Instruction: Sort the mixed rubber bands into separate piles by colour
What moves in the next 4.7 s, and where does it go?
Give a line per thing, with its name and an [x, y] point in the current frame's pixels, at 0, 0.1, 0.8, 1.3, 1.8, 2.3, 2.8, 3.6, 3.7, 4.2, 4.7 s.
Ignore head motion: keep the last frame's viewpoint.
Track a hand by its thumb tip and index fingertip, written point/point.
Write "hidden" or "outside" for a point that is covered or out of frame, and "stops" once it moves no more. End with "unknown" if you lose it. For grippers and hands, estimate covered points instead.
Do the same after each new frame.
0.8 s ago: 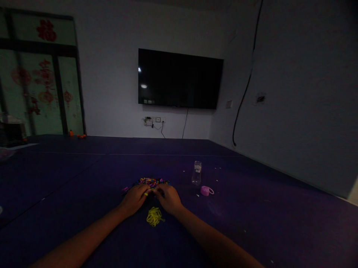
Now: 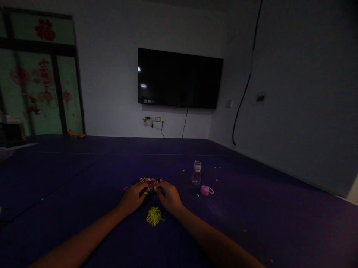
left hand: [147, 191]/[151, 189] [148, 191]/[151, 190] [148, 193]/[151, 194] [148, 191]/[149, 193] [143, 190]/[146, 192] [143, 190]/[144, 194] [144, 192]/[153, 184] [148, 193]/[154, 189] [148, 193]/[153, 189] [148, 193]/[153, 192] [146, 193]/[151, 192]

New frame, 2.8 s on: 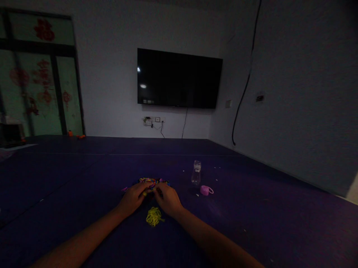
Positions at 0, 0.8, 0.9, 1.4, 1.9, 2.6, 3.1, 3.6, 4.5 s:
left hand: [144, 192]/[153, 185] [148, 193]/[154, 189] [148, 193]/[153, 189] [148, 194]/[153, 192] stops

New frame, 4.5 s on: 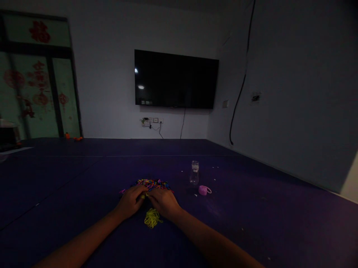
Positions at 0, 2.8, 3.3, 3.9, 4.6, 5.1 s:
left hand: [143, 195]/[149, 193] [145, 194]/[145, 195] [144, 194]/[143, 198] [145, 194]/[151, 191] [145, 194]/[149, 191] [146, 194]/[149, 195]

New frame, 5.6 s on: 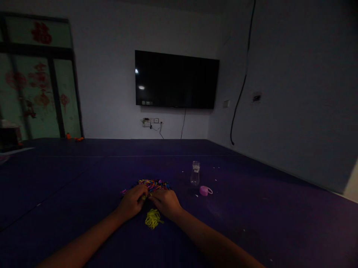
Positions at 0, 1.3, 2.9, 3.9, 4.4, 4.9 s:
left hand: [144, 196]/[148, 198] [143, 195]/[149, 196] [147, 193]/[144, 199] [146, 195]/[152, 192] [146, 195]/[149, 194] [146, 200]/[148, 198]

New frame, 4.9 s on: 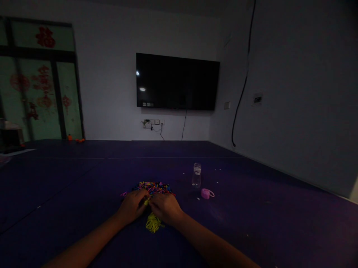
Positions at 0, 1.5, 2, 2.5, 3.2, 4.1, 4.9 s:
small bunch of yellow rubber bands: [146, 203] [148, 209] [148, 212] stops
left hand: [146, 202]/[149, 201] [149, 207]/[146, 207] [153, 209]/[144, 206] [152, 209]/[145, 206] [153, 210]/[147, 207] [155, 214]/[148, 207] [154, 215]/[149, 207]
right hand: [151, 206]/[150, 206] [149, 216]/[153, 211] [145, 216]/[144, 208] [147, 219]/[147, 214] [150, 221]/[148, 215] [150, 223]/[148, 215] [149, 224]/[148, 215]

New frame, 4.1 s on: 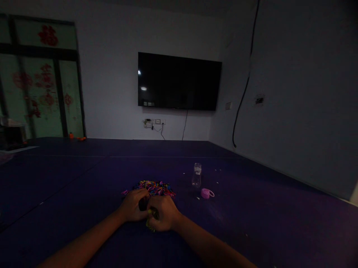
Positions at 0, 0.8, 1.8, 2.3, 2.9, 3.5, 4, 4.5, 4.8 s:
left hand: [154, 212]/[148, 205] [154, 213]/[149, 205] [153, 212]/[149, 205] [151, 212]/[149, 206] [153, 213]/[151, 201] [154, 214]/[153, 201] [149, 198]/[151, 197] [155, 254]/[160, 214] [158, 237]/[162, 218]
right hand: [150, 221]/[148, 213] [149, 222]/[148, 214] [149, 222]/[149, 214] [147, 223]/[142, 209] [148, 225]/[142, 213] [149, 224]/[149, 217] [155, 204]/[151, 205] [165, 188]/[162, 196] [161, 193]/[163, 205]

